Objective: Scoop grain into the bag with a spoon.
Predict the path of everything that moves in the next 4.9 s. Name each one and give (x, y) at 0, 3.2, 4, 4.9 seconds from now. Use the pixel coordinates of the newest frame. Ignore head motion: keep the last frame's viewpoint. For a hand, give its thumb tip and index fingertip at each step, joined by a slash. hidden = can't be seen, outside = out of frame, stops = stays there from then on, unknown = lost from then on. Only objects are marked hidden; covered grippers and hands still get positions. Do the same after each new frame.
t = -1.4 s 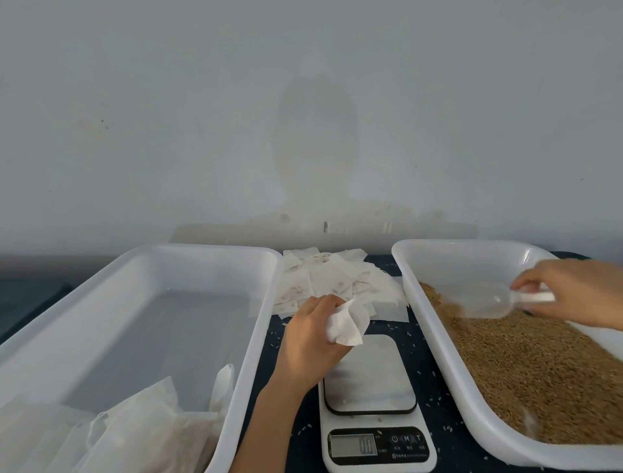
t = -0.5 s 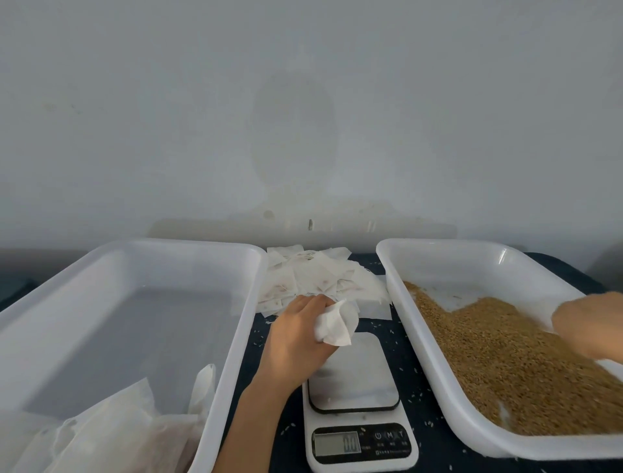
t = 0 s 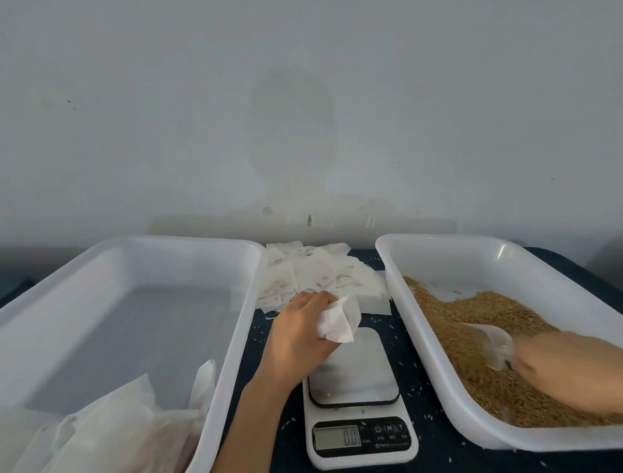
clear plastic scoop: (506, 349) hidden (440, 276) (447, 281)

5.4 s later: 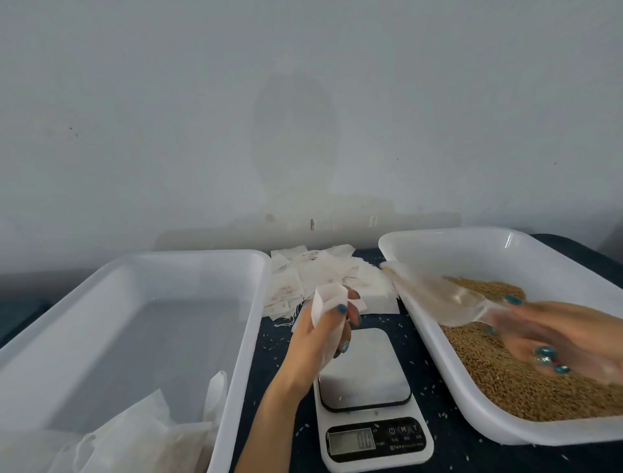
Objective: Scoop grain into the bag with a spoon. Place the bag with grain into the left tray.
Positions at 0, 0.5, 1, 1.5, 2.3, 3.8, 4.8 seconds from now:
clear plastic scoop: (477, 319) (497, 345) stops
white filter bag: (331, 317) (338, 330) (354, 348) (357, 350) (357, 350) (167, 433) (214, 390)
left hand: (346, 307)/(357, 304) (343, 305)/(351, 312) (354, 319)/(363, 307) (332, 310)/(343, 313) (340, 319)/(346, 310) (144, 404)/(133, 429) (199, 341)/(206, 320)

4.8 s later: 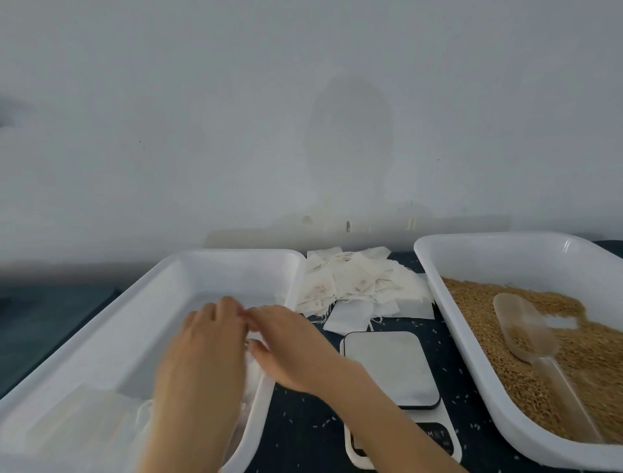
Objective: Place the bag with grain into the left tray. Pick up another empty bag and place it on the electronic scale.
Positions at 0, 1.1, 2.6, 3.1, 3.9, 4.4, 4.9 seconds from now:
white filter bag: (249, 375) (222, 373) stops
white filter bag: (349, 317) (349, 317) (373, 290) (361, 292) (363, 299) (356, 316) (359, 323)
left hand: (237, 330)/(243, 311) (327, 314)/(326, 317) (376, 315)/(368, 308) (363, 316)/(357, 318) (357, 311)/(351, 312) (366, 332)/(364, 289) (368, 339)/(363, 319)
right hand: (250, 333)/(240, 322) (412, 316)/(401, 315) (382, 308)/(369, 306) (378, 311)/(372, 296) (367, 327)/(365, 313) (368, 323)/(369, 314) (355, 333)/(358, 319)

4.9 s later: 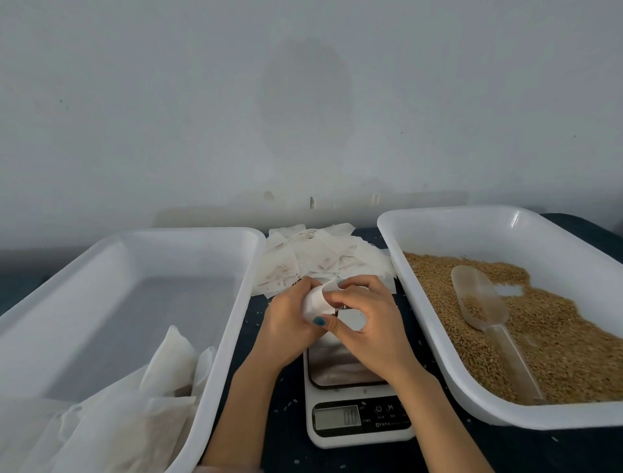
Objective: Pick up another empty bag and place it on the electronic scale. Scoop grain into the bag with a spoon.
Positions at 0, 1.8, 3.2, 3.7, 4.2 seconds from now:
clear plastic scoop: (494, 327) (519, 325) hidden hidden hidden
white filter bag: (321, 301) (310, 291) hidden hidden hidden
left hand: (330, 317)/(326, 296) (325, 302)/(308, 290) unknown
right hand: (316, 312)/(320, 297) (553, 347)/(554, 351) unknown

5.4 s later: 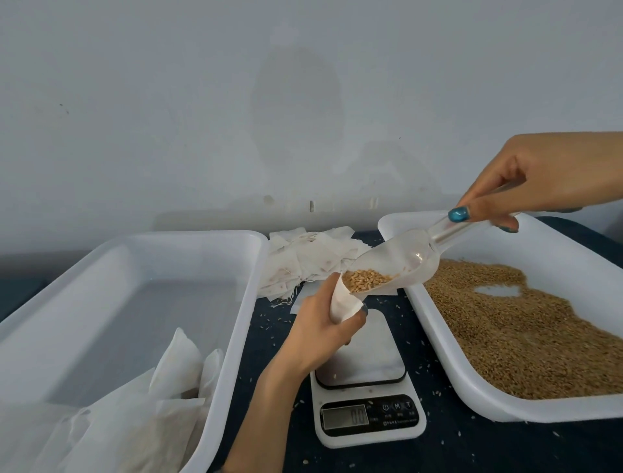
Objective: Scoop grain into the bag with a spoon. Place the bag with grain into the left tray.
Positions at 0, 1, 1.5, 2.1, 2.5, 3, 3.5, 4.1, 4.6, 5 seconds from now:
clear plastic scoop: (433, 239) (487, 318) (482, 326) stops
white filter bag: (344, 302) (326, 291) (330, 301) (347, 320) (345, 328) (342, 328) (342, 331) (239, 335) (177, 402) (172, 347)
left hand: (366, 310)/(360, 290) (338, 281)/(346, 290) (323, 268)/(344, 244) (340, 283)/(344, 304) (340, 280)/(349, 284) (319, 273)/(329, 272) (352, 307)/(341, 290) (241, 293)/(225, 297) (188, 363)/(170, 375) (176, 305)/(160, 311)
right hand: (463, 203)/(447, 222) (507, 353)/(505, 350) (360, 303)/(350, 263) (344, 300)/(352, 307) (364, 303)/(355, 303) (389, 293)/(361, 299) (359, 308)/(358, 290) (335, 331)/(328, 325) (327, 349)/(317, 343) (307, 355)/(297, 351)

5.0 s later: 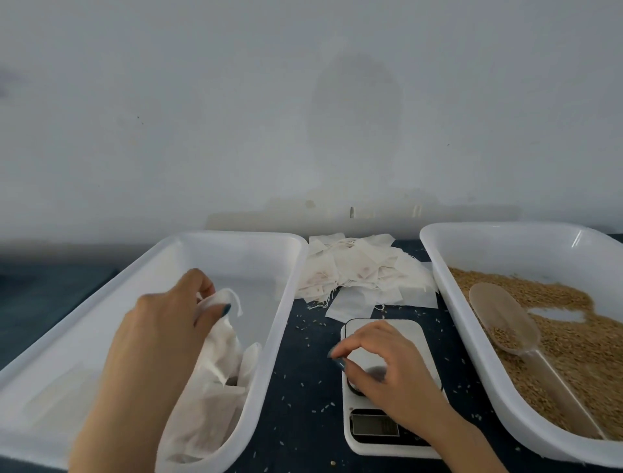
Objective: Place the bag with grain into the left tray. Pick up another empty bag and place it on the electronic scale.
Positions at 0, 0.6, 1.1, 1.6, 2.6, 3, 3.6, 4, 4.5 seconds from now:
white filter bag: (218, 336) (237, 365) (241, 350) stops
white filter bag: (350, 305) (350, 305) (350, 305) (352, 298) (384, 293) (382, 295) (372, 283) (367, 280) (366, 310)
left hand: (224, 299)/(211, 303) (227, 348)/(232, 334) (335, 319)/(350, 288) (333, 306)/(333, 307) (397, 313)/(378, 301) (379, 307)/(375, 299) (355, 301)/(352, 288) (376, 307)/(367, 288) (381, 311)/(374, 286)
right hand: (340, 359)/(331, 354) (245, 353)/(227, 346) (403, 303)/(391, 292) (395, 312)/(385, 300) (391, 299)/(387, 297) (385, 305)/(389, 315) (377, 311)/(385, 317) (385, 310)/(397, 310) (378, 305)/(375, 301)

